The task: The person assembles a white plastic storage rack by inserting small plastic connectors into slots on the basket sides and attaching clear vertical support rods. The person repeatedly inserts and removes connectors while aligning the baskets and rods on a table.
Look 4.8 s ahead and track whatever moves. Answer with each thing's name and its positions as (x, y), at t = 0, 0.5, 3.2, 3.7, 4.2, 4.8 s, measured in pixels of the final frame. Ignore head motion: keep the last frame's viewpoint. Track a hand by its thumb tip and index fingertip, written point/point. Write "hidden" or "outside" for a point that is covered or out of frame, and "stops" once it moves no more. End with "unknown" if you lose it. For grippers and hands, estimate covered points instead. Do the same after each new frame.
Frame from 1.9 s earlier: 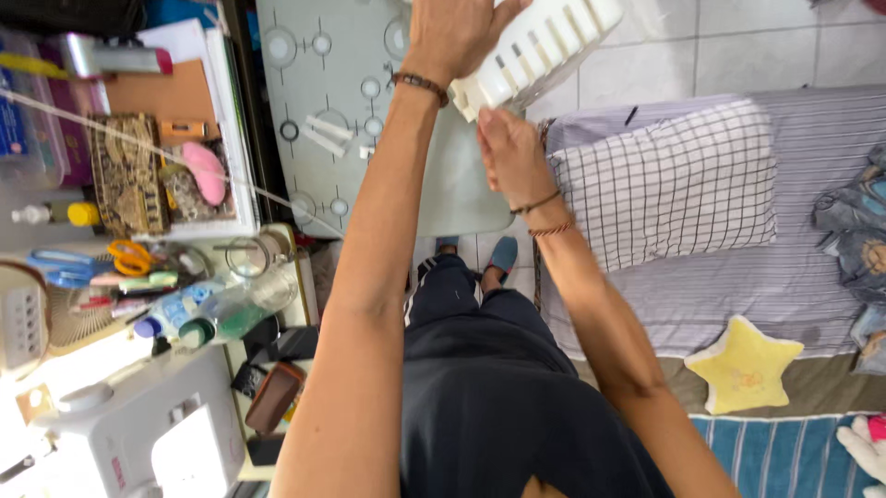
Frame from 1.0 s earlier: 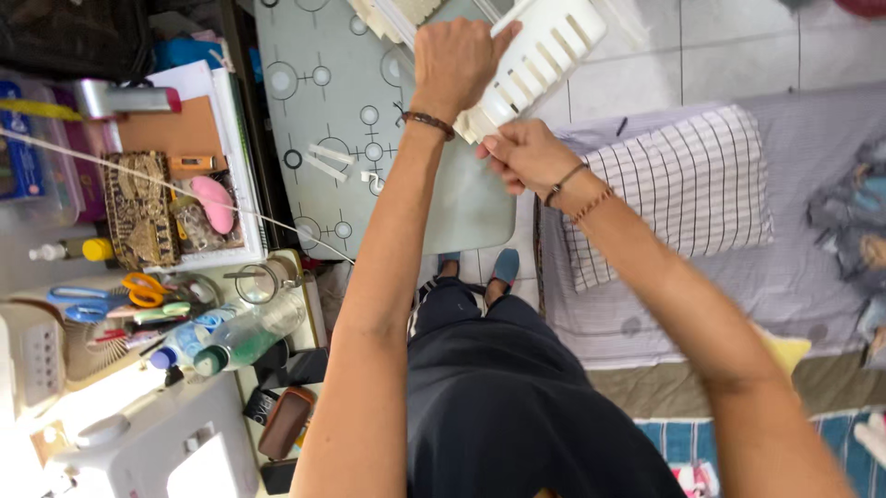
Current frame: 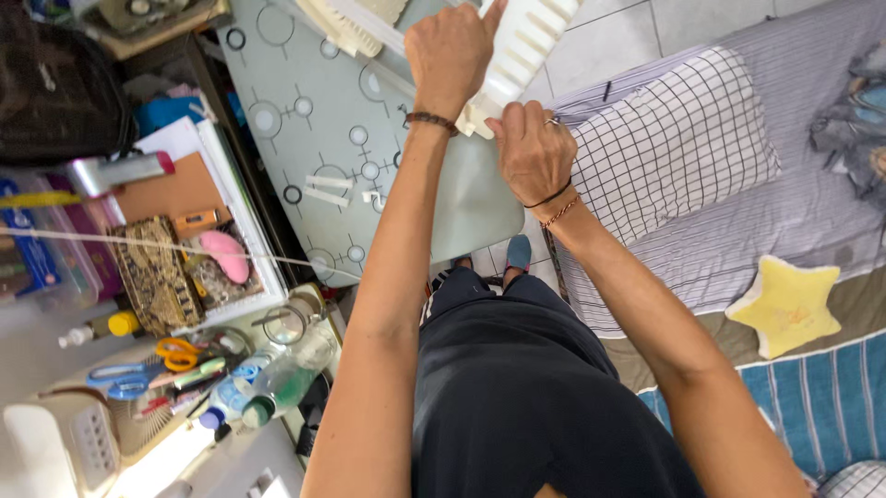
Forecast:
white plastic rack with clear rods: (491, 41) (491, 31) hidden (498, 14) outside outside
small white plastic connector: hidden hidden (553, 207) (439, 178) (431, 182) (431, 182)
right hand: (488, 120)/(512, 125) (497, 105)/(511, 135) (541, 219)/(554, 216) (429, 188)/(437, 178) (622, 86)/(599, 90) (616, 21)/(593, 56)

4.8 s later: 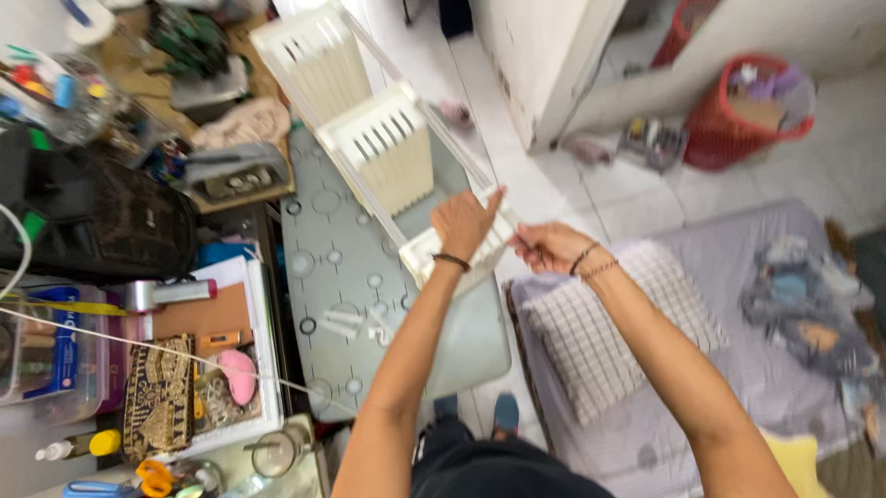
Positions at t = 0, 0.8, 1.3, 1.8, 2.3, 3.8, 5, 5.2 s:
white plastic rack with clear rods: (415, 194) (417, 195) (413, 197) (426, 203) (435, 187) (428, 197) (421, 234) (425, 231)
white slotted plastic basket: (313, 62) (333, 53) (337, 53) (367, 69) (403, 70) hidden hidden hidden
small white plastic connector: (518, 235) (509, 226) (495, 235) (497, 241) (499, 239) (503, 251) (528, 341) (466, 366)
left hand: (504, 190)/(475, 212) (498, 198)/(473, 218) (493, 199)/(471, 221) (497, 201)/(477, 225) (500, 195)/(479, 219) (492, 199)/(480, 215) (487, 193)/(468, 212) (494, 207)/(465, 213)
right hand: (523, 226)/(514, 245) (513, 227)/(509, 258) (503, 231)/(499, 262) (496, 241)/(511, 251) (500, 246)/(509, 255) (497, 261)/(500, 279) (518, 352)/(523, 359) (467, 378)/(470, 378)

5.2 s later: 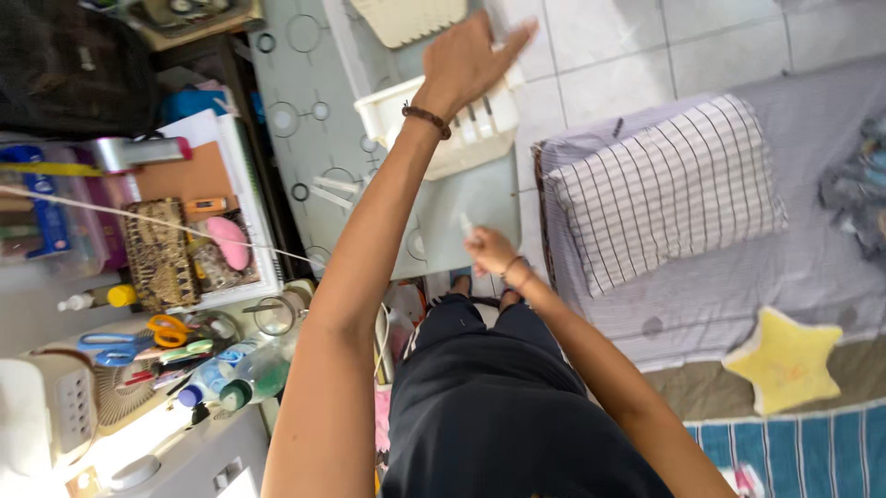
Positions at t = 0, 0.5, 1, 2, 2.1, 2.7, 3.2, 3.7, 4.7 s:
white plastic rack with clear rods: (429, 69) (412, 32) (428, 9) outside outside (456, 3) (452, 5) (461, 7) (460, 16)
small white plastic connector: (374, 180) (374, 180) (374, 180) (374, 180) (374, 180) (374, 180) hidden hidden (306, 188)
small white plastic connector: (467, 225) (392, 186) (414, 183) (414, 183) (414, 183) (414, 183) hidden hidden (315, 181)
left hand: (528, 39)/(485, 45) (502, 99)/(466, 79) (505, 75)/(476, 88) (568, 67)/(525, 63) (568, 70)/(528, 68) (567, 67)/(530, 67) (485, 114)/(461, 83) (450, 181)/(430, 156) (335, 167)/(319, 166)
right hand: (467, 243)/(470, 243) (381, 199)/(395, 190) (386, 216)/(393, 197) outside outside outside outside outside outside

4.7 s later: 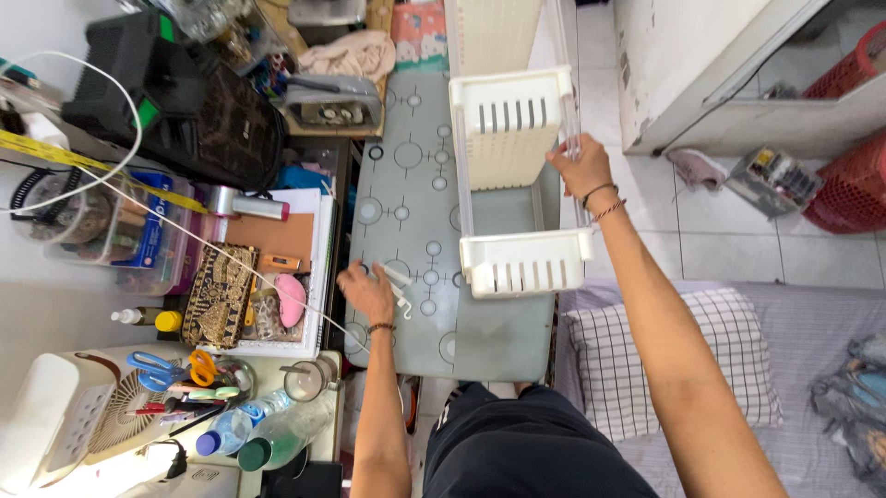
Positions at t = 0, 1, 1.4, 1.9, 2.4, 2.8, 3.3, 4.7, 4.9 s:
white plastic rack with clear rods: (515, 177) (507, 172) (488, 205) (509, 207) (574, 180) (572, 146) (524, 132) (497, 159) (493, 151)
white slotted plastic basket: (496, 33) outside (493, 25) outside (448, 61) (416, 258) (462, 298) (477, 269) (473, 256)
small white plastic connector: (352, 273) (381, 295) stops
small white plastic connector: (357, 268) (385, 288) stops
left hand: (379, 261)/(365, 257) (451, 210)/(447, 214) (441, 234)/(433, 230) (567, 189)/(540, 133) (557, 186)/(520, 185) (516, 314)/(501, 301) (523, 310)/(532, 308) (553, 293)/(549, 285) (554, 288)/(548, 280)
right hand: (547, 153)/(563, 155) (542, 225)/(555, 220) (518, 247)/(533, 230) (540, 235)/(554, 195) (539, 189)/(562, 193) (524, 243)/(549, 242) (555, 232)/(562, 209) (580, 177)/(578, 211) (576, 172)/(575, 205)

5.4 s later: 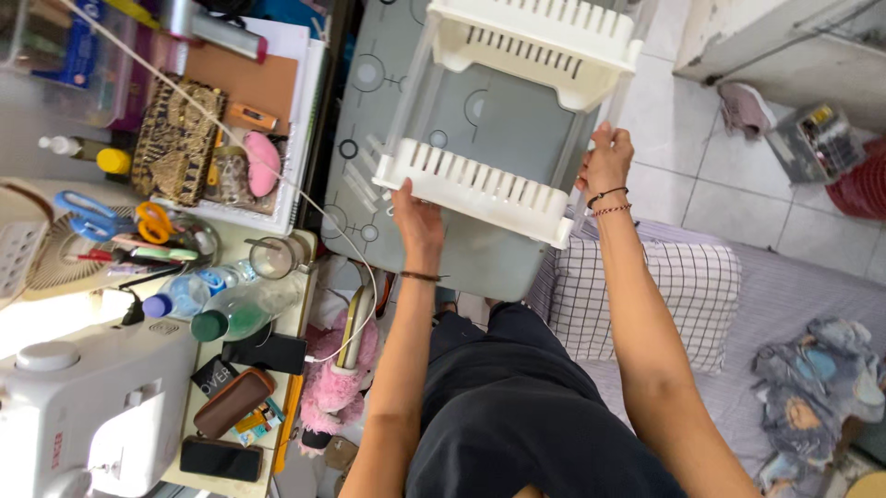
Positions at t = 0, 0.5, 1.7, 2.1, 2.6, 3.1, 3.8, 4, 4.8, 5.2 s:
white plastic rack with clear rods: (529, 48) (542, 40) (540, 21) (521, 6) (529, 35) (549, 28) (548, 35) (538, 39) (529, 40) (526, 42)
white slotted plastic basket: (475, 194) (529, 201) (554, 186) (530, 190) (517, 210) (519, 207) (520, 212) (520, 220) (472, 221) (489, 224)
left hand: (408, 184)/(416, 172) (428, 196)/(453, 185) (467, 196)/(493, 183) (460, 197)/(468, 189) (483, 214)/(484, 201) (439, 195)/(479, 178) (459, 221)/(475, 208) (461, 213)/(472, 201) (518, 246)/(515, 237) (381, 213)/(419, 200)
right hand: (604, 122)/(598, 140) (625, 101)/(650, 92) (460, 61)/(466, 96) (487, 52)/(506, 81) (602, 76)/(589, 105) (503, 69)/(542, 43) (463, 33)/(477, 58) (451, 58)/(470, 78) (578, 153)/(584, 156) (578, 156)/(620, 130)

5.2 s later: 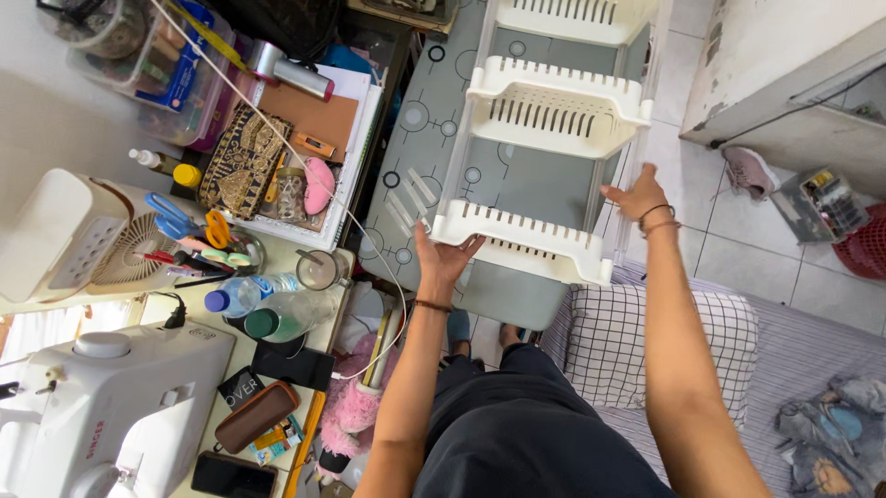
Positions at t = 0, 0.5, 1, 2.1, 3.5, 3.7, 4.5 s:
white plastic rack with clear rods: (561, 83) (580, 86) (586, 72) (589, 59) (586, 84) (579, 80) (568, 98)
white slotted plastic basket: (521, 242) (545, 254) (544, 252) (373, 144) (271, 126) (268, 127) (295, 127)
left hand: (421, 226)/(456, 218) (457, 238)/(473, 225) (496, 266)/(509, 253) (372, 247)/(373, 232) (241, 200)/(247, 194) (249, 212)/(247, 185) (504, 163)/(485, 154)
right hand: (605, 184)/(643, 162) (480, 132)/(476, 151) (502, 101)/(507, 132) (526, 145)/(535, 164) (508, 190)/(517, 203) (502, 197)/(512, 207) (488, 231)/(497, 215)

